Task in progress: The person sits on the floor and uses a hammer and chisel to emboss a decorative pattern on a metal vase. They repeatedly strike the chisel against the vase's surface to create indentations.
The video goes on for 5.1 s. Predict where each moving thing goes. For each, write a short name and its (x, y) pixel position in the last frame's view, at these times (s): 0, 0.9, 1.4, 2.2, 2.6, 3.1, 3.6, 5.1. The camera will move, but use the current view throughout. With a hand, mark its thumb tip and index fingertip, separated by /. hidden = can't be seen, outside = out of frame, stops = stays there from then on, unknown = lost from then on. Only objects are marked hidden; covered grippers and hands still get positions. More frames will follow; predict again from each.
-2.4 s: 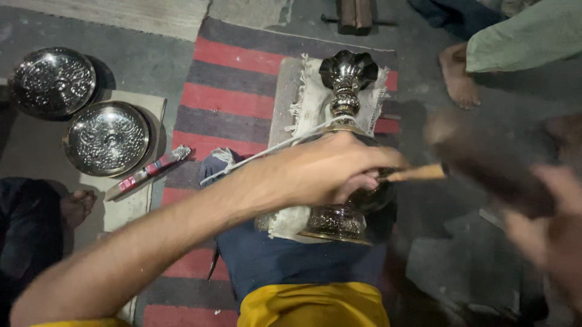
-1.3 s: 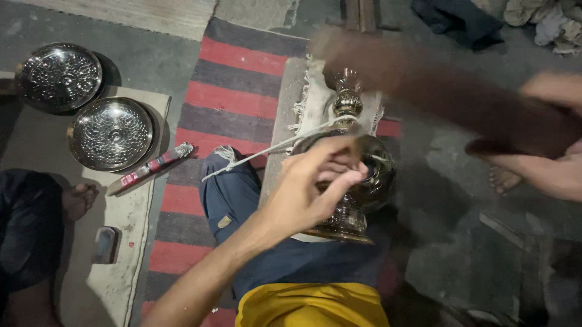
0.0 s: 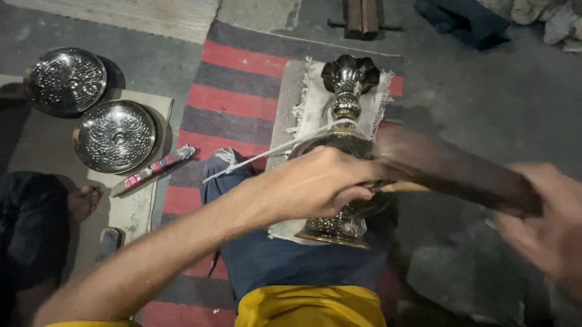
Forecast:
wooden-handled chisel: (391, 187) (402, 234) (384, 170) (378, 169) (371, 171) (332, 172) (351, 171) (399, 237)
flat dark wooden mallet: (464, 177) (511, 301) (527, 207) (465, 137) (478, 123) (505, 69) (500, 88) (444, 252)
left hand: (373, 195)/(386, 181) (372, 214)/(412, 234) (369, 190)/(392, 158) (364, 189)/(376, 163) (356, 189)/(366, 169) (351, 187)/(340, 161) (356, 191)/(352, 162) (374, 222)/(401, 232)
right hand: (491, 198)/(501, 178) (451, 249)/(475, 254) (471, 218)/(480, 210) (497, 174)/(508, 142) (494, 160)/(492, 116) (478, 146)/(501, 132) (475, 153)/(488, 129) (424, 230)/(435, 237)

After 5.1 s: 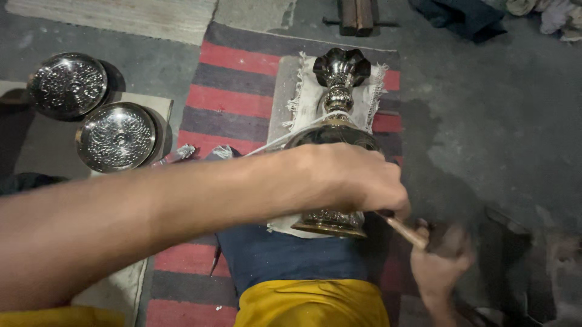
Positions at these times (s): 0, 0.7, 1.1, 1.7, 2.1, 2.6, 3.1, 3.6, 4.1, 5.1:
wooden-handled chisel: (397, 226) (376, 166) (353, 174) (352, 171) (351, 169) (374, 189) (398, 209) (389, 231) (445, 226) hidden
flat dark wooden mallet: (446, 243) (513, 136) (431, 147) (394, 152) (393, 117) (398, 158) (514, 242) (476, 285) (455, 252) (419, 160)
left hand: (372, 213)/(400, 221) (357, 184)/(373, 159) (351, 183)/(355, 159) (341, 185)/(333, 169) (349, 186)/(346, 161) (348, 189)/(361, 168) (366, 202)/(395, 203) (373, 220)/(394, 233) (404, 214)/(410, 199) (340, 187)/(367, 166)
right hand: (425, 223)/(436, 229) (499, 172)/(513, 168) (496, 163)/(500, 135) (484, 158)/(471, 128) (478, 174)/(470, 133) (477, 179)/(477, 147) (441, 216)/(454, 221) (415, 226)/(417, 231) (400, 231)/(417, 227) (484, 182)/(495, 152)

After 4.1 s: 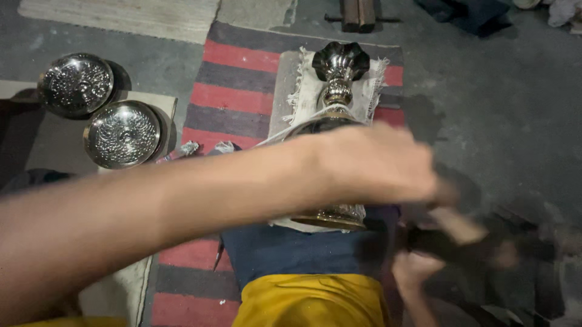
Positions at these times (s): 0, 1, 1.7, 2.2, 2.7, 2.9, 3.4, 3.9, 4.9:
wooden-handled chisel: (446, 218) hidden hidden hidden hidden (357, 177) (396, 207) (408, 176) (408, 199)
flat dark wooden mallet: (459, 247) (421, 153) (365, 170) (387, 146) (393, 159) (424, 168) (462, 238) (471, 216) (515, 246)
left hand: (404, 206)/(410, 191) (341, 180)/(366, 158) (336, 189)/(333, 176) (344, 183)/(345, 166) (342, 189)/(355, 169) (339, 195)/(372, 170) (369, 197)/(399, 202) (373, 182)/(417, 175) (365, 192)/(411, 198)
right hand: (403, 226)/(420, 223) (487, 174)/(498, 143) (470, 166)/(459, 136) (470, 166)/(463, 128) (469, 175)/(474, 133) (476, 192)/(490, 163) (435, 218)/(448, 222) (413, 231)/(424, 228) (452, 229)/(462, 234)

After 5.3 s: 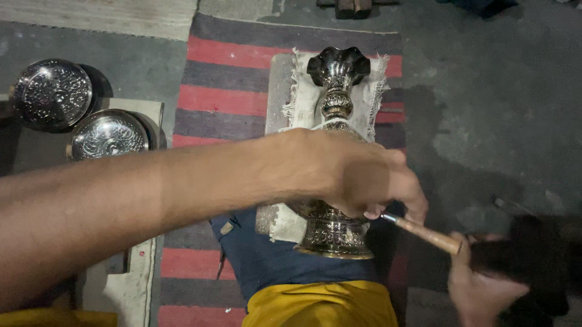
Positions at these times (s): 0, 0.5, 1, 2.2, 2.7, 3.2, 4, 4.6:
wooden-handled chisel: (411, 227) (450, 192) (354, 168) (413, 226) (402, 240) (326, 180) (335, 189) hidden
flat dark wooden mallet: (523, 259) (510, 218) (553, 84) (513, 253) (452, 257) (565, 145) (390, 135) (403, 130)
left hand: (368, 219)/(419, 223) (382, 195)/(451, 180) (351, 192)/(353, 157) (373, 213)/(420, 219) (377, 221)/(395, 226) (351, 192)/(342, 161) (354, 192)/(348, 175) (353, 192)/(350, 176)
right hand: (455, 237)/(471, 243) (441, 237)/(446, 231) (498, 146)/(489, 129) (454, 224)/(480, 224) (436, 228)/(452, 234) (504, 157)/(511, 152) (493, 132)/(466, 102) (490, 146)/(478, 116)

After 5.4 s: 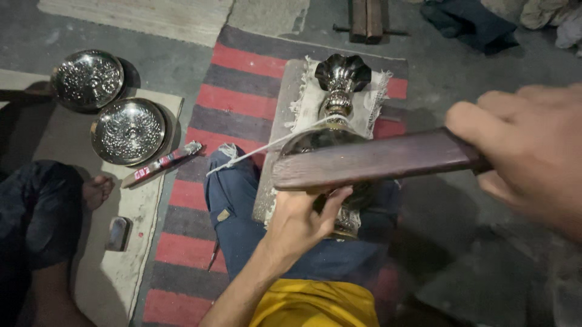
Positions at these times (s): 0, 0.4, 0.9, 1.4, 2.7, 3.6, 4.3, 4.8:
wooden-handled chisel: hidden hidden (249, 112) (294, 115) (409, 227) (379, 160) (389, 166) (397, 170)
flat dark wooden mallet: (387, 159) (392, 177) (418, 171) (455, 190) (532, 301) hidden (400, 140) (562, 167)
left hand: (345, 192)/(342, 181) (334, 206)/(335, 192) (271, 119)/(248, 105) (305, 144)/(297, 111) (373, 212)/(421, 226) (356, 178)/(374, 150) (343, 182)/(333, 155) (365, 185)/(400, 161)
right hand: (474, 169)/(462, 136) (453, 169)/(466, 150) (388, 189)/(387, 185) (413, 221)/(420, 215) (449, 250)/(474, 259) (506, 180)/(503, 169) (470, 140)/(464, 114) (496, 210)/(503, 201)

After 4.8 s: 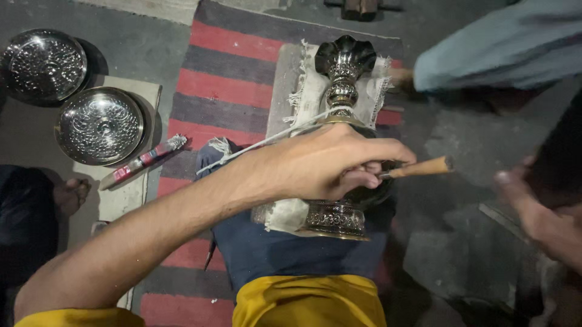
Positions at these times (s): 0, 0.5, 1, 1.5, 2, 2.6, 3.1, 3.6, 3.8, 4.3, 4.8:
wooden-handled chisel: (407, 170) (418, 209) (415, 213) (371, 165) (374, 172) (376, 182) (339, 146) (354, 153) (347, 155) (387, 160) (415, 192)
flat dark wooden mallet: (559, 154) (532, 250) (494, 238) (486, 137) (496, 132) (532, 108) (568, 112) (554, 59) (507, 36) (489, 66) (478, 187)
left hand: (373, 185)/(412, 161) (372, 191)/(430, 202) (379, 196)/(423, 206) (360, 184)/(379, 157) (358, 187)/(366, 172) (355, 193)/(369, 173) (345, 173)/(345, 143) (359, 180)/(354, 139) (357, 178)/(348, 139) (373, 182)/(385, 151) (380, 192)/(421, 180)
right hand: (492, 198)/(499, 188) (479, 223)/(489, 223) (480, 225)/(512, 234) (501, 186)/(512, 177) (491, 172)/(504, 154) (485, 192)/(499, 160) (494, 153)/(504, 146) (505, 137)/(509, 115) (494, 127)/(494, 102) (497, 153)/(490, 134) (484, 211)/(503, 203)

